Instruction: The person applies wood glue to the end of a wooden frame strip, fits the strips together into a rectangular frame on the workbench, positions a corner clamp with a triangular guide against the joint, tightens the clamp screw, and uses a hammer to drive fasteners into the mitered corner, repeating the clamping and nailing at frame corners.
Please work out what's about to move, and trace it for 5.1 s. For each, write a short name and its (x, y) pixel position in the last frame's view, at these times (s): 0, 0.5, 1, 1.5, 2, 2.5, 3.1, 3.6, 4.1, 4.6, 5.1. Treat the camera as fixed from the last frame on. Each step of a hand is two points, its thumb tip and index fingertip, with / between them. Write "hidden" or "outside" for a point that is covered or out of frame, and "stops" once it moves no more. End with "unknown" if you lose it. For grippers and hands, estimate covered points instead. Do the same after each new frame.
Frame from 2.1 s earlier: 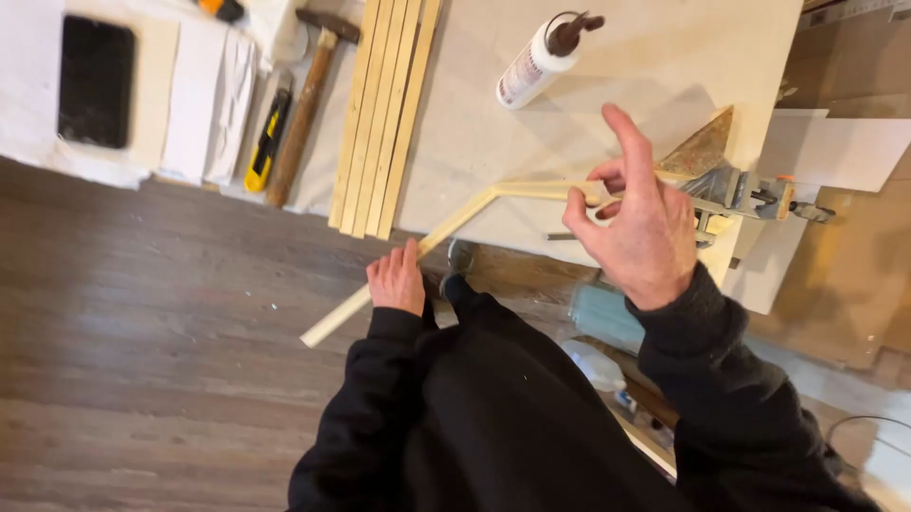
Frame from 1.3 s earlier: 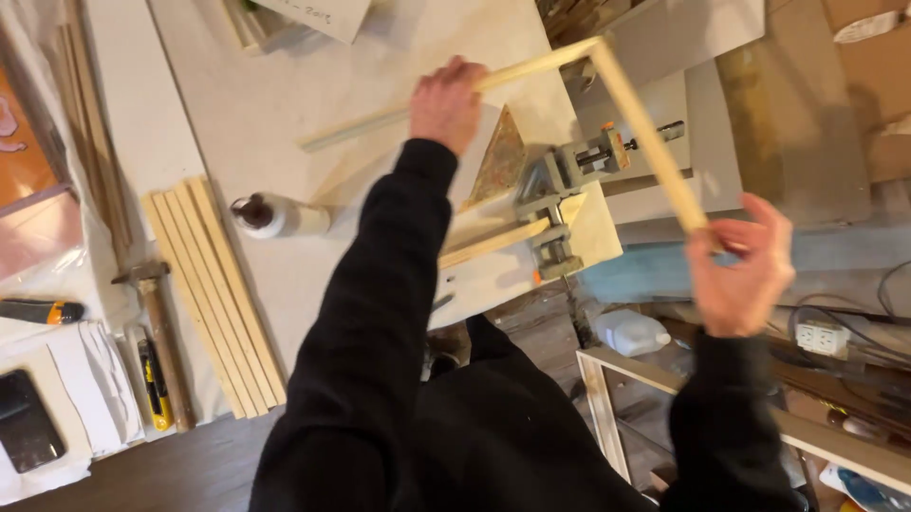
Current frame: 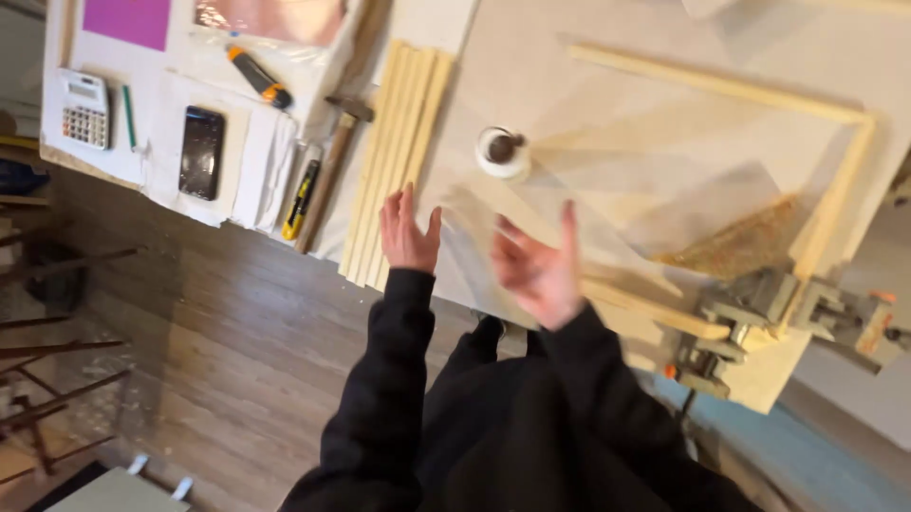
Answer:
L-shaped wooden frame half: (421, 149) (441, 165) (349, 303) (255, 409) (272, 450) (277, 447) (278, 452) (272, 459) (379, 386) (470, 325) (478, 331)
white glue bottle with brown nozzle: (503, 154) (547, 184) (715, 121) (504, 318) (510, 243) (492, 260) (490, 278) (496, 277) (428, 287) (330, 251) (352, 238)
left hand: (442, 208)/(419, 188) (444, 185)/(427, 162) (348, 315)/(348, 294) (279, 384)/(259, 395) (321, 428)/(279, 449) (330, 437)/(282, 452) (335, 447)/(284, 459) (331, 451)/(282, 462) (433, 358)/(410, 366) (513, 318)/(514, 306) (519, 317)/(521, 308)
right hand: (581, 207)/(506, 224) (575, 171)/(495, 175) (761, 116)/(741, 70) (483, 240)/(513, 144) (577, 257)/(485, 188) (521, 324)/(476, 169) (525, 339)/(495, 174) (546, 357)/(525, 161) (369, 282)/(348, 147) (419, 273)/(370, 199) (518, 265)/(454, 205)

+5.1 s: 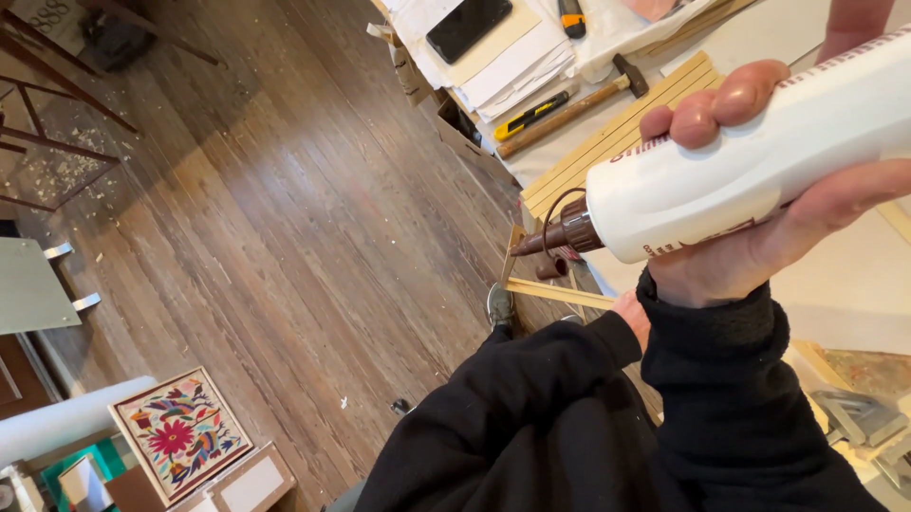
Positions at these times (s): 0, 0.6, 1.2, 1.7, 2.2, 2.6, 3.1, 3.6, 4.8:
L-shaped wooden frame half: (605, 303) (608, 304) (607, 302) (610, 303) (559, 299) (520, 288) (516, 268) (564, 247) (571, 246)
white glue bottle with brown nozzle: (754, 154) (760, 144) (760, 146) (758, 135) outside outside outside outside outside
left hand: (656, 319)/(659, 314) (648, 319)/(651, 317) (644, 325)/(640, 328) (648, 322)/(646, 324) (623, 309)/(586, 302) (570, 294)/(529, 292) (565, 268)/(522, 269) (602, 261)/(552, 251) (610, 265)/(559, 250)
right hand: outside/(868, 195) outside/(869, 208) outside/(869, 209) (880, 23)/(769, 3) outside (874, 133)/(883, 79) (891, 81)/(888, 56) (779, 267)/(760, 229) (801, 272)/(779, 235)

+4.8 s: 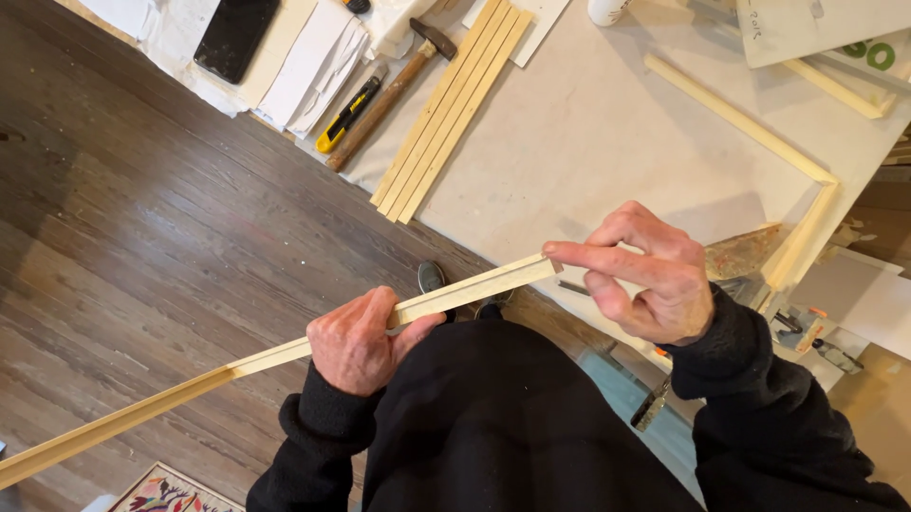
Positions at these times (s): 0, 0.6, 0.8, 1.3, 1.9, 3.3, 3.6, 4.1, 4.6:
L-shaped wooden frame half: (391, 317) (392, 319) (392, 320) (392, 318) (393, 324) (382, 314) (248, 319) (263, 313) (409, 268)
left hand: (439, 315)/(382, 327) (436, 318)/(378, 332) (436, 319)/(377, 332) (437, 317)/(378, 331) (438, 321)/(378, 334) (428, 313)/(371, 326) (250, 340)/(289, 324) (216, 349)/(254, 319) (408, 261)/(417, 254)
right hand: (592, 267)/(556, 248) (599, 269)/(566, 250) (601, 268)/(569, 253) (611, 275)/(570, 268) (597, 271)/(558, 259) (648, 268)/(612, 250) (600, 166)/(598, 123) (571, 136)/(599, 66) (536, 214)/(581, 139)

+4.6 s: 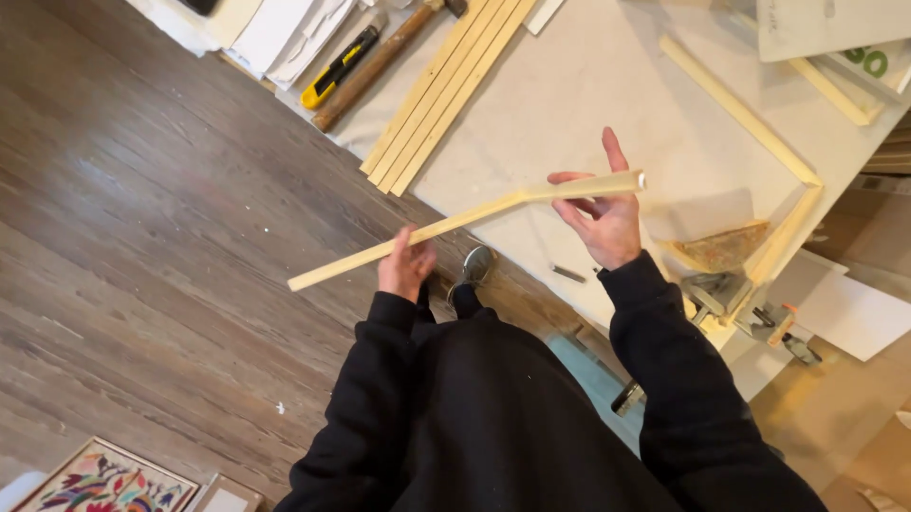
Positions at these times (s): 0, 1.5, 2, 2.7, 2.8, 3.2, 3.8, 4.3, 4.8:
left hand: (401, 234)/(410, 228) (514, 195)/(510, 185) (513, 196)/(509, 186) (513, 200)/(510, 188) (513, 200)/(510, 187) (511, 200)/(508, 187) (512, 198)/(509, 187) (512, 198)/(509, 186) (505, 199)/(502, 187)
right hand: (556, 200)/(614, 128) (629, 194)/(605, 163) (632, 181)/(603, 152) (640, 176)/(606, 147) (631, 186)/(600, 155) (626, 200)/(603, 173) (624, 198)/(596, 174) (631, 195)/(605, 161) (621, 180)/(591, 150)

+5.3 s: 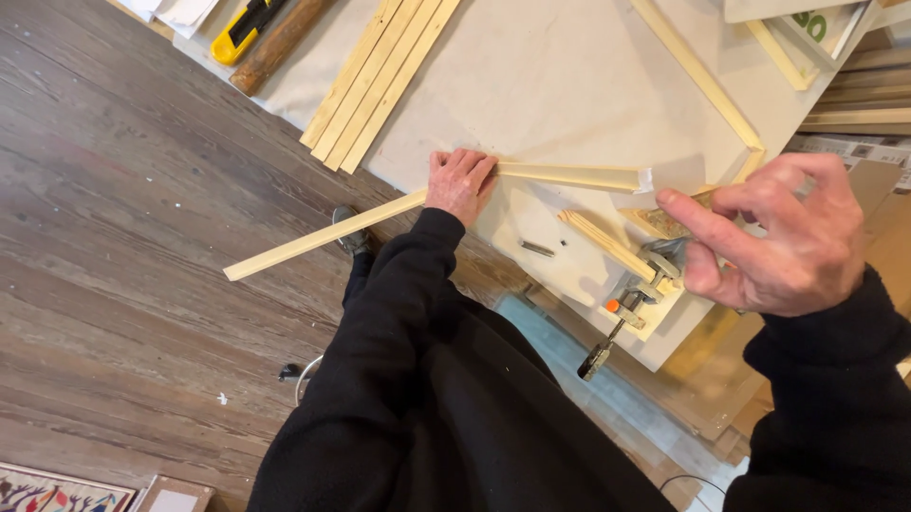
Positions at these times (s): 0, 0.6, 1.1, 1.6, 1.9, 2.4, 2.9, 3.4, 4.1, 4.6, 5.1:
L-shaped wooden frame half: (363, 220) (391, 214) (372, 226) (504, 163) outside outside (672, 13) (605, 65) (621, 36) stops
paint-stained triangular guide plate: (653, 223) (653, 223) (653, 223) (653, 223) (653, 223) (653, 223) (653, 223) (653, 223) (653, 223) (800, 287) (797, 292)
left hand: (495, 176)/(494, 161) (520, 190)/(523, 172) (522, 191)/(520, 176) (507, 187)/(517, 172) (687, 150)/(690, 136) (810, 42)/(822, 6) (600, 135)/(593, 120) (543, 167)/(535, 159) (623, 201)/(617, 190) (723, 248)/(735, 230) (734, 260)/(746, 244)
right hand: (697, 227)/(668, 196) (515, 295)/(521, 275) (464, 290)/(481, 269) (472, 275)/(478, 271) (509, 320)/(521, 297) (708, 426)/(760, 428) (729, 408)/(755, 403) (732, 382)/(753, 374) (724, 354)/(746, 345) (767, 255)/(790, 246) (750, 240)/(781, 227)

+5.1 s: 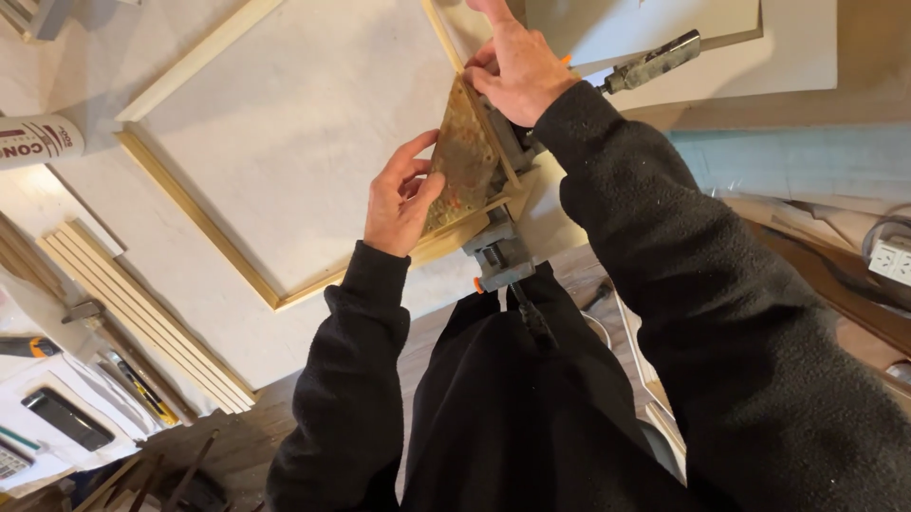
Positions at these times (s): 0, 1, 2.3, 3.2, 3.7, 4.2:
L-shaped wooden frame half: (196, 216) (200, 212) (198, 227) (187, 230) stops
paint-stained triangular guide plate: (463, 161) (452, 181) (450, 172) stops
short wooden spacer strip: (448, 239) (432, 249) (479, 223) (498, 222) (495, 217) (497, 208)
corner clamp screw with dark handle: (535, 321) (535, 321) (539, 322) (548, 340) (547, 334) (550, 331)
left hand: (440, 176)/(435, 133) (387, 275)/(392, 241) (439, 267)/(456, 242) (486, 247)/(493, 225) stops
right hand: (474, 71)/outside (494, 199)/(431, 141) (522, 345)/(541, 299) (555, 332)/(539, 320) (561, 327)/(535, 334) (543, 325)/(537, 326)

